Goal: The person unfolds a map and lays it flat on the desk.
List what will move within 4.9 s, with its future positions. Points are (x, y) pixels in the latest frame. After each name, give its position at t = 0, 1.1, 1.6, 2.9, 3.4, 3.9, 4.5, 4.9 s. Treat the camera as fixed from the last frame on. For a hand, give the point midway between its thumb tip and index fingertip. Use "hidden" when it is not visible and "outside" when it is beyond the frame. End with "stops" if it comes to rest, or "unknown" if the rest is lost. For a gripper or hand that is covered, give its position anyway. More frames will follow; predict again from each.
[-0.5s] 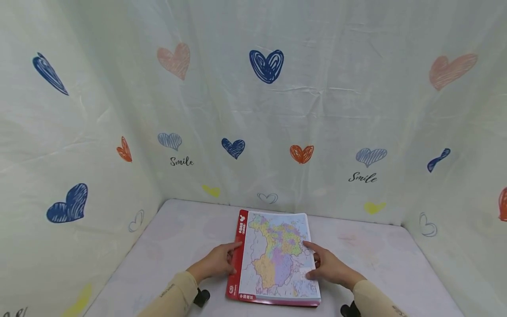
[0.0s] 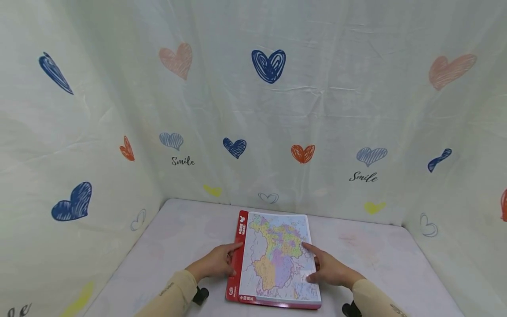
foldable map with red border: (274, 257) (276, 256) (278, 256) (280, 255) (282, 252) (285, 253) stops
left hand: (237, 263) (236, 262) (234, 262) (224, 261) (218, 261) (213, 261) (208, 260) (204, 260)
right hand: (303, 264) (309, 261) (315, 260) (329, 261) (336, 261) (344, 261) (351, 261) (356, 263)

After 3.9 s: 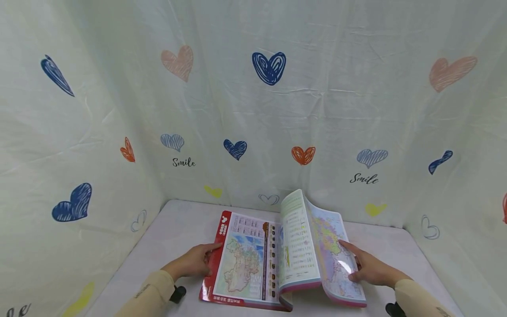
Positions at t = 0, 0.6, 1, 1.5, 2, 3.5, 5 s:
foldable map with red border: (285, 254) (287, 255) (288, 255) (289, 255) (290, 257) (292, 261) (291, 264)
left hand: (213, 263) (208, 262) (204, 261) (200, 262) (195, 261) (185, 260) (181, 262)
right hand: (344, 263) (351, 263) (356, 265) (363, 267) (369, 269) (390, 279) (395, 284)

